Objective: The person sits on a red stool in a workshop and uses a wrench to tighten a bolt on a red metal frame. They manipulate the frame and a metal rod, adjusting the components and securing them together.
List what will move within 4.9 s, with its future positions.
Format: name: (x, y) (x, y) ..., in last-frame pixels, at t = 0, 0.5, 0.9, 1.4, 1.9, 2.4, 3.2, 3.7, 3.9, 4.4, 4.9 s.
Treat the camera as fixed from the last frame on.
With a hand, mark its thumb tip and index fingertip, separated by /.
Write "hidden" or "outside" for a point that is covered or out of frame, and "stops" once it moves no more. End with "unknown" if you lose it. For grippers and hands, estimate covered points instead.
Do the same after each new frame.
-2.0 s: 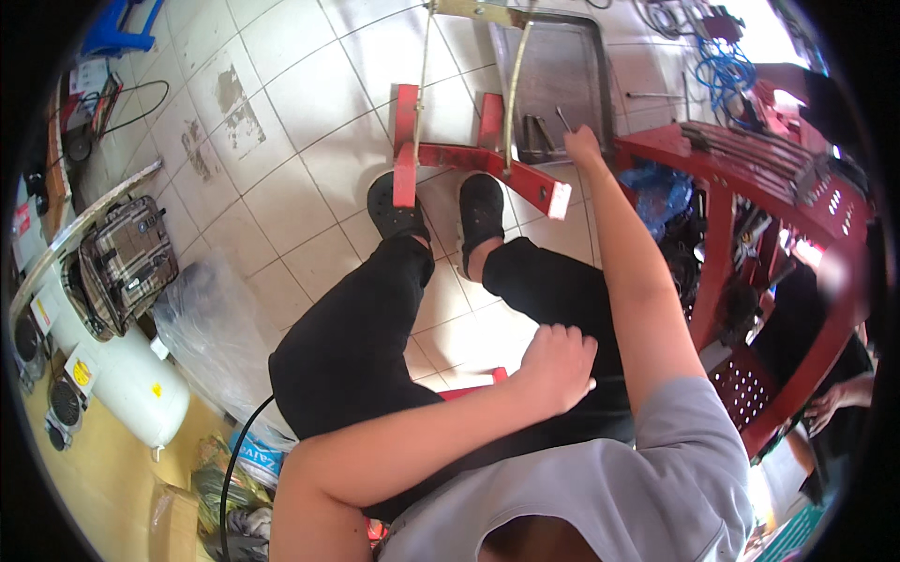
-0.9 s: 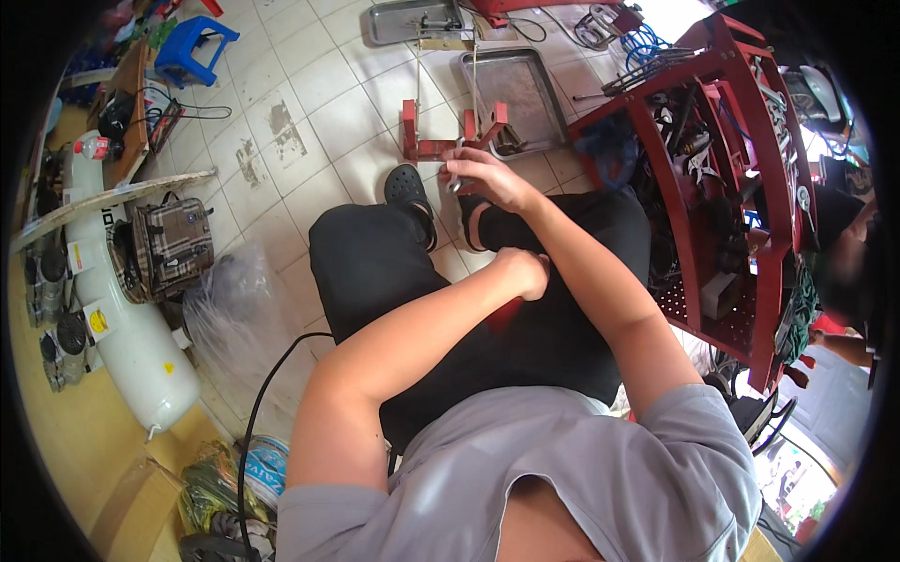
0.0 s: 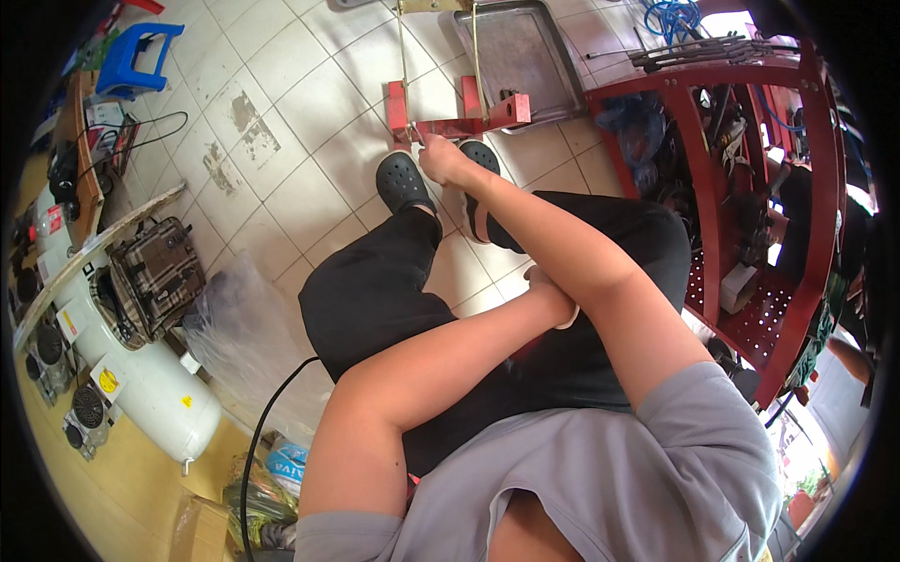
silver combination wrench: (420, 139) (415, 133) (418, 139) (422, 147) (427, 149) (418, 148) (429, 153) (437, 156) (436, 139) (425, 137) (420, 143)
left hand: (561, 304)/(573, 285) (577, 301)/(589, 278) (565, 256)/(575, 255) (561, 265)/(574, 263) (581, 289)/(584, 278) (606, 299)/(606, 288) (602, 301)/(600, 290) (575, 304)/(578, 285) (568, 312)/(578, 295) (573, 304)/(580, 288) (576, 301)/(573, 290)
right hand: (425, 160)/(425, 166) (428, 159)/(423, 160) (421, 155)/(425, 151) (418, 163)/(426, 155) (425, 168)/(435, 151) (421, 159)/(427, 160) (418, 146)/(426, 140) (428, 170)/(436, 184) (431, 155)/(439, 168) (433, 146)/(436, 152) (422, 159)/(430, 156)

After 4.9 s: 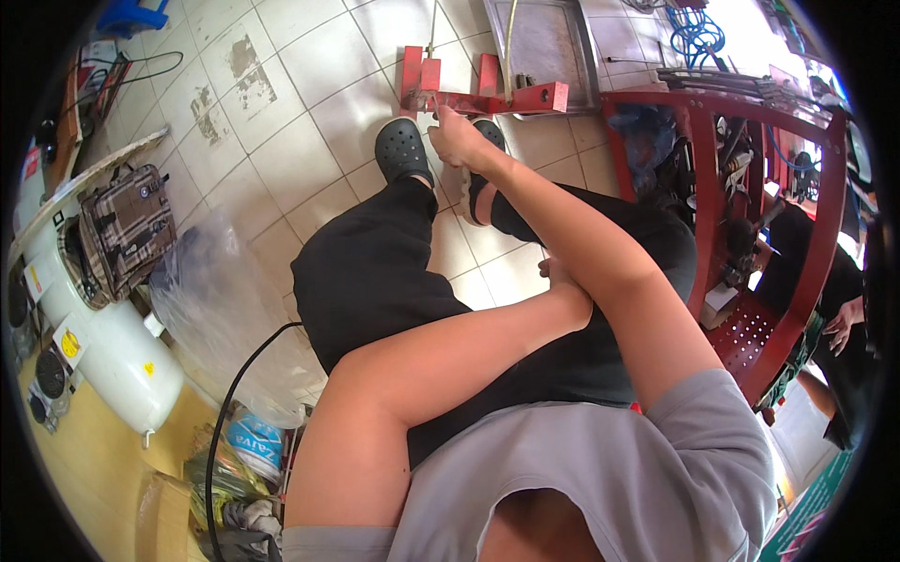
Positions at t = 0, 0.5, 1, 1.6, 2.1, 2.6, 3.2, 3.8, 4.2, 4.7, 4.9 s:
silver combination wrench: (437, 111) (422, 128) (376, 102) (376, 102) (376, 102) (352, 116) (397, 163) (460, 118) (445, 92) (446, 97) (451, 96)
left hand: (570, 296)/(567, 285) (583, 300)/(587, 287) (592, 297)/(598, 283) (429, 187)/(424, 195) (357, 143)/(354, 131) (354, 140)/(351, 141) (394, 148)/(404, 151) (420, 65)/(416, 42) (419, 65)/(417, 53) stops
right hand: (432, 128)/(440, 127) (417, 141)/(428, 140) (438, 155)/(440, 151) (459, 152)/(462, 151) (469, 185)/(473, 185) (470, 192)/(475, 194) (399, 165)/(397, 177) (434, 129)/(439, 139) (452, 97)/(459, 111) (457, 89)/(462, 105) (443, 84)/(451, 99)

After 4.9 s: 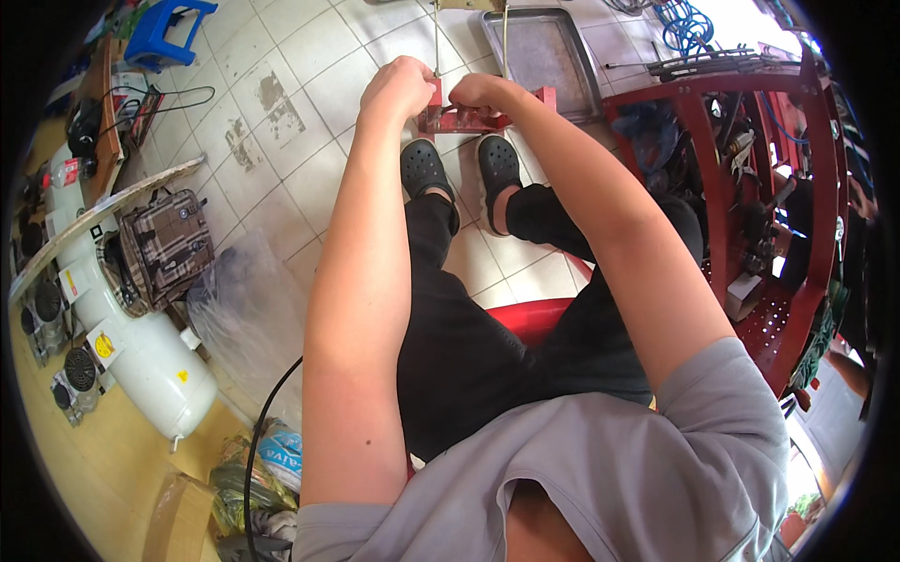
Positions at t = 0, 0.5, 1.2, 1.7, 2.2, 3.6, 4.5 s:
silver combination wrench: (449, 110) (447, 108) (449, 91) (448, 103) (441, 134) (449, 104) (463, 142)
right hand: (448, 105)/(457, 118) (448, 98)/(451, 106) (450, 86)/(457, 94) (449, 105)/(451, 112) (436, 160)/(440, 163) (466, 100)/(466, 105) (472, 155)/(470, 150)

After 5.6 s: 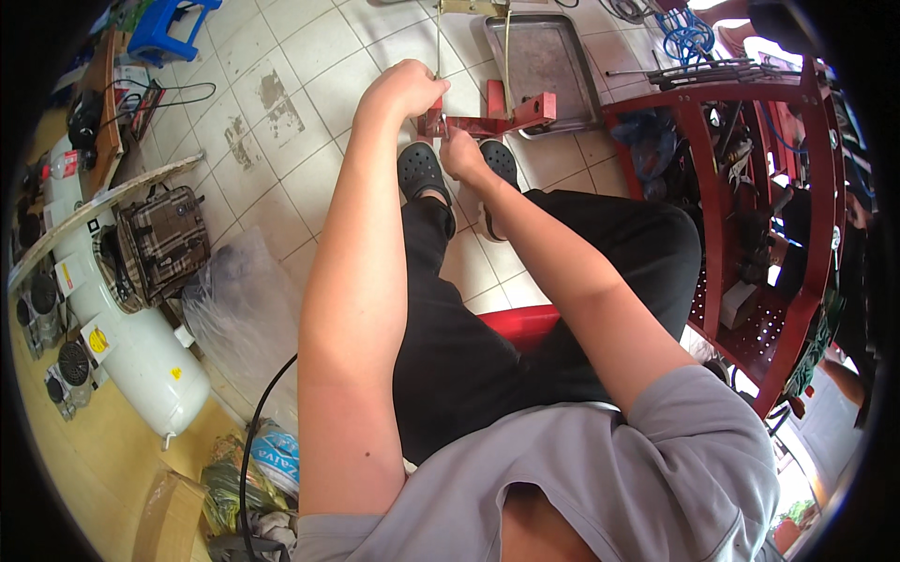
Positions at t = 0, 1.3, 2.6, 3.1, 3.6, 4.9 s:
left hand: (444, 84)/(430, 96) (441, 84)/(431, 94) (441, 89)/(420, 86) (451, 89)/(428, 89) (442, 83)/(429, 87) (427, 79)/(426, 87)
right hand: (442, 139)/(445, 139) (445, 149)/(449, 144) (448, 135)/(446, 129) (453, 152)/(456, 141) (451, 132)/(457, 139) (431, 78)/(435, 96)

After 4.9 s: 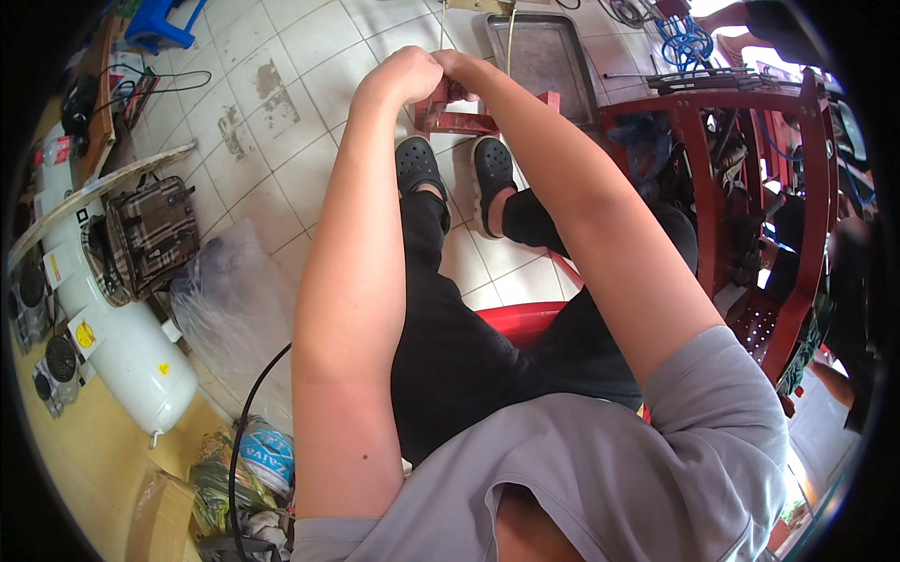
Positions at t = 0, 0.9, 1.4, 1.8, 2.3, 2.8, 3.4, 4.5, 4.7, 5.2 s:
silver combination wrench: hidden (456, 83) (475, 97) (495, 108) (471, 128) (450, 105) (449, 100) (446, 108) (444, 115) (440, 114)
left hand: (431, 72)/(429, 80) (437, 72)/(433, 79) (439, 69)/(425, 76) (491, 95)/(487, 90) (423, 79)/(409, 70) (429, 75)/(416, 67) (433, 76)/(421, 66) (440, 74)/(426, 71) (438, 76)/(424, 73) (434, 78)/(422, 76)
right hand: (433, 72)/(437, 90) (451, 97)/(449, 99) (467, 99)/(467, 109) (490, 122)/(483, 129) (487, 124)/(496, 124) (462, 95)/(468, 105) (450, 82)/(461, 96) (463, 61)/(453, 70) (464, 70)/(452, 81) (452, 81)/(443, 95)

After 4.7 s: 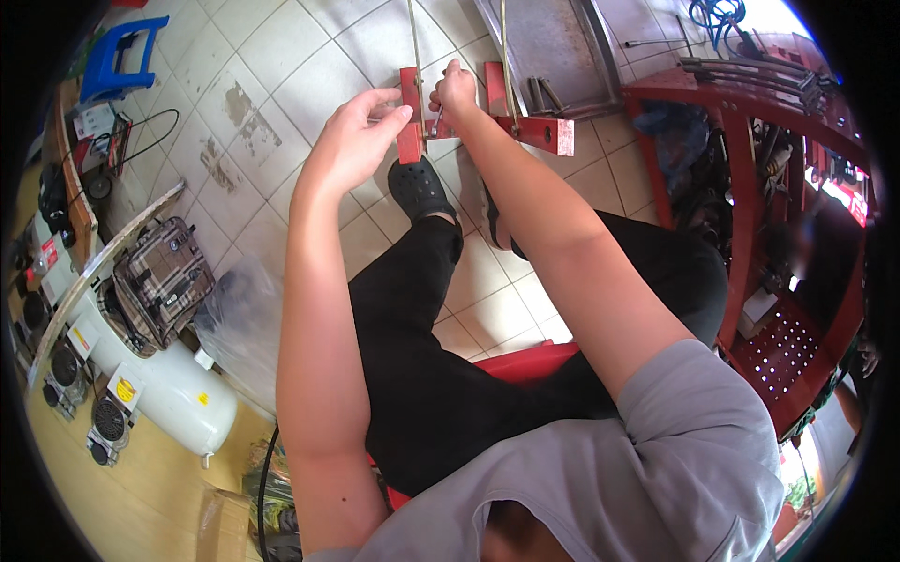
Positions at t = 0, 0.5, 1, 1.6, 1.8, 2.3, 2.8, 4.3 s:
silver combination wrench: (439, 117) (433, 117) (427, 118) (443, 117) (452, 116) (442, 104) (439, 102) (446, 169)
left hand: (407, 109)/(394, 96) (403, 111)/(393, 100) (416, 97)/(402, 86) (406, 98)/(395, 87) (380, 113)/(363, 114) (478, 140)/(471, 126) (455, 137)/(439, 119) (440, 139)/(444, 128)
right hand: (455, 59)/(443, 74) (444, 73)/(436, 88) (442, 49)/(429, 64) (456, 43)/(449, 70) (451, 57)/(448, 75) (447, 67)/(454, 72) (445, 41)/(446, 64) (447, 197)/(447, 178)

